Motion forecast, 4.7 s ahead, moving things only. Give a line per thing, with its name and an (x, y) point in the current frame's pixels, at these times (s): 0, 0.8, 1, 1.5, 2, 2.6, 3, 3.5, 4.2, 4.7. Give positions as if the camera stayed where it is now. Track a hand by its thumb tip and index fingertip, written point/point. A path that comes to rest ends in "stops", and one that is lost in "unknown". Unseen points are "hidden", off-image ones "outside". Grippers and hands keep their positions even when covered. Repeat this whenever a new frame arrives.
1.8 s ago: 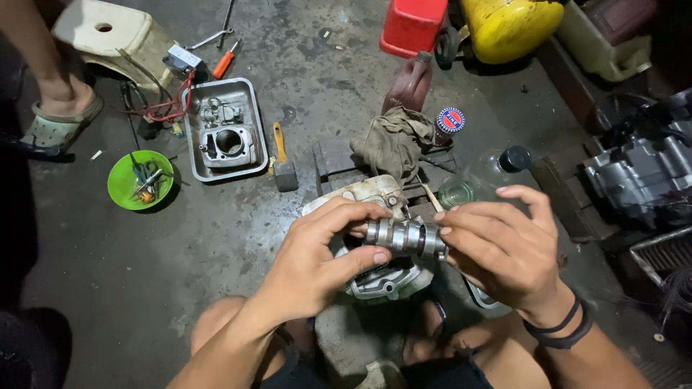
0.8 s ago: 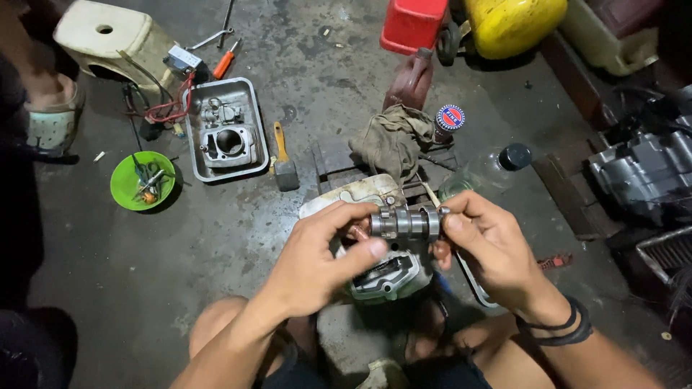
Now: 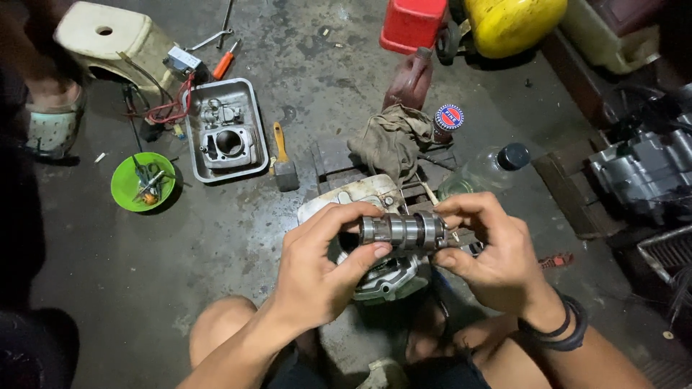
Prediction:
steel camshaft with bearings: (403, 230) (410, 244) (409, 252) (405, 238) (414, 239) (412, 231) (423, 243) (419, 239) (416, 234) (417, 232)
left hand: (381, 252)/(379, 216) (402, 278)/(390, 226) (402, 290)/(389, 232) (393, 266)/(384, 217) (393, 259)/(394, 213) (389, 249)/(389, 204) (399, 258)/(408, 219) (396, 258)/(405, 219) (399, 264)/(389, 212) (387, 239)/(401, 210)
right hand: (431, 261)/(442, 210) (454, 223)/(425, 237) (456, 228)/(413, 246) (452, 227)/(410, 239) (465, 238)/(441, 257) (420, 265)/(454, 214) (449, 267)/(463, 245) (456, 260)/(456, 243) (449, 257)/(452, 229) (433, 273)/(460, 240)

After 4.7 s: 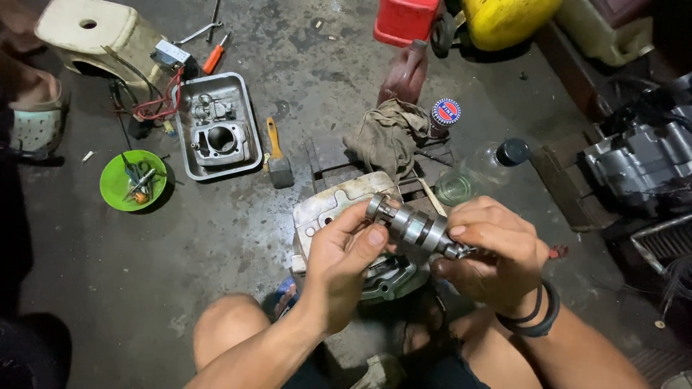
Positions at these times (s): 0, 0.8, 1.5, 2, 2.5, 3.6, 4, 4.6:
steel camshaft with bearings: (413, 227) (372, 216) (387, 229) (380, 229) (381, 232) (379, 233) (378, 232) (368, 216)
clear plastic bottle with black cap: (481, 173) (481, 173) (566, 173) (540, 165) (539, 162) (534, 168) (534, 169) (494, 171)
left hand: (383, 234)/(396, 205) (348, 235)/(349, 205) (377, 254)/(367, 220) (374, 253)/(365, 222) (369, 255)/(366, 228) (372, 257)/(364, 229) (371, 257)/(362, 229) (344, 239)/(344, 206)
right hand: (429, 268)/(456, 235) (473, 206)/(512, 125) (508, 199)/(459, 157) (546, 195)/(425, 170) (495, 198)/(419, 173) (498, 190)/(417, 175) (474, 187)/(418, 170) (487, 183)/(517, 142)

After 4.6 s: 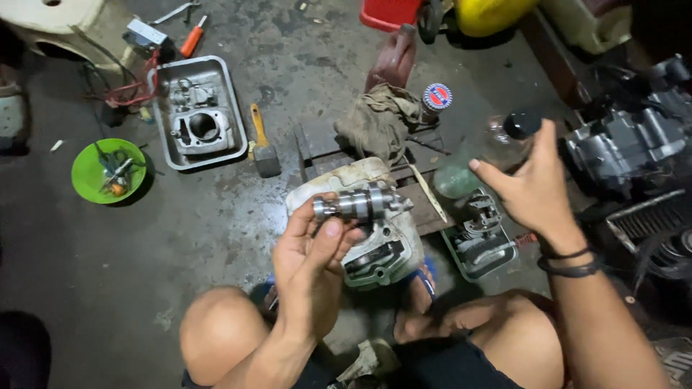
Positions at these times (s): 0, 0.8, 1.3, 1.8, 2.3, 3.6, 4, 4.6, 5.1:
steel camshaft with bearings: (358, 204) (357, 199) (359, 197) (354, 193) (357, 207) (323, 179) stops
short thin metal rod: hidden hidden hidden hidden (436, 217) (430, 176) (421, 171) (417, 168) (373, 134)
left hand: (333, 229)/(331, 194) (338, 223)/(333, 193) (339, 220)/(335, 191) (335, 216)/(330, 187) (356, 224)/(340, 194) (321, 202)/(307, 178) (318, 202)/(306, 174) (315, 157)/(303, 134) (348, 135)/(343, 118)
right hand: (478, 167)/(509, 123) (499, 182)/(570, 121) (418, 236)/(433, 235) (414, 216)/(424, 216) (431, 206)/(415, 214) (442, 184)/(431, 177) (430, 185)/(421, 177) (431, 187)/(416, 172) (388, 156)/(382, 145)

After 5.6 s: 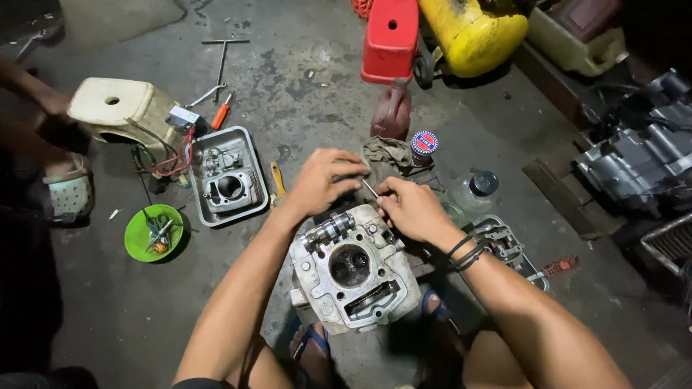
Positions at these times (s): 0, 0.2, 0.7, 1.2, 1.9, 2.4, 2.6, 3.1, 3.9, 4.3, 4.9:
steel camshaft with bearings: (330, 230) (330, 230) (330, 230) (330, 230) (330, 230) (330, 230) (330, 230) (330, 230) (360, 274) (353, 342) outside
dirty olive-grey rag: (383, 162) (381, 162) (374, 163) (373, 163) (361, 169) (366, 166) (355, 171) (342, 181) stops
short thin metal rod: (372, 190) (373, 191) (376, 187) (374, 189) (374, 184) (376, 193) (394, 179) (430, 242) hidden hidden hidden
left hand: (361, 185)/(367, 170) (361, 187)/(363, 178) (360, 172)/(353, 172) (359, 176)/(360, 169) (343, 167)/(343, 156) (357, 181)/(357, 171) (328, 158)/(327, 148) (323, 263)/(307, 215) (349, 309)/(347, 282) (343, 375)/(337, 345) outside
right hand: (383, 203)/(377, 199) (388, 201)/(379, 197) (395, 201)/(385, 196) (395, 206)/(385, 197) (400, 200)/(391, 194) (398, 210)/(388, 204) (411, 205)/(402, 181) (447, 216)/(432, 204) (432, 291)/(421, 288) (434, 341)/(425, 341) (366, 373)/(358, 362)

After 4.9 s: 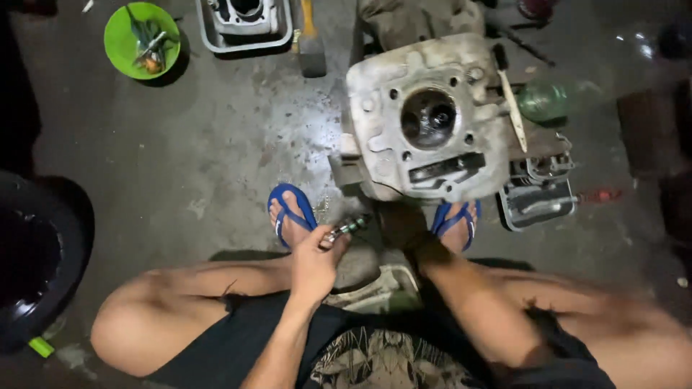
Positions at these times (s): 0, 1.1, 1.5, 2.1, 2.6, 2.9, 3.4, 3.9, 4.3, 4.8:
steel camshaft with bearings: (345, 229) (441, 285) (542, 182) (559, 60) (539, 70) (546, 77) (549, 87) (543, 92) (539, 91) (533, 94)
left hand: (349, 239)/(345, 233) (423, 307)/(435, 269) (545, 222)/(587, 155) (559, 91)/outside (542, 96)/(577, 5) (545, 104)/(582, 13) (544, 113)/(586, 29) (544, 120)/(587, 41) (545, 121)/(579, 42) (537, 123)/(562, 46)
right hand: (381, 224)/(374, 213) (599, 289)/(563, 280) outside outside outside/(688, 142) outside outside outside outside/(669, 156) outside

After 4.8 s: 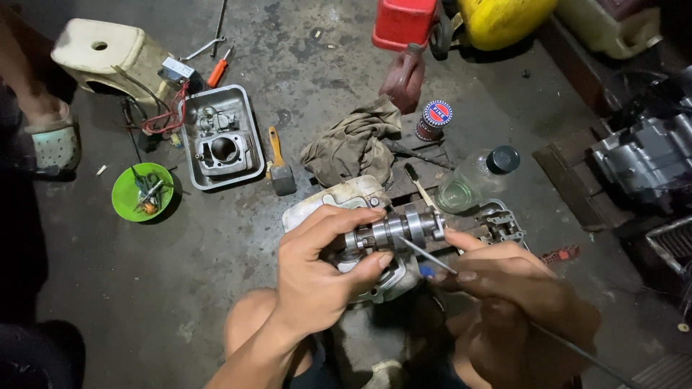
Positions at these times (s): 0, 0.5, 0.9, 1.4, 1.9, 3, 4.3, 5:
steel camshaft with bearings: (395, 231) (395, 234) (393, 234) (396, 234) (393, 234) (436, 266) (431, 294) (426, 272)
long T-handle metal tool: (514, 311) (471, 327) (471, 327) (492, 324) (486, 325) (529, 281) (509, 249) (517, 269)
left hand: (385, 263)/(378, 215) (384, 266)/(375, 218) (383, 267)/(376, 220) (386, 264)/(377, 219) (384, 266)/(377, 220) (422, 297)/(414, 241) (418, 310)/(401, 280) (431, 299)/(408, 265)
right hand: (492, 296)/(468, 286) (453, 331)/(447, 312) (451, 333)/(441, 308) (450, 319)/(447, 296) (453, 322)/(447, 296) (515, 239)/(488, 251) (473, 274)/(477, 280) (478, 232)/(483, 252)

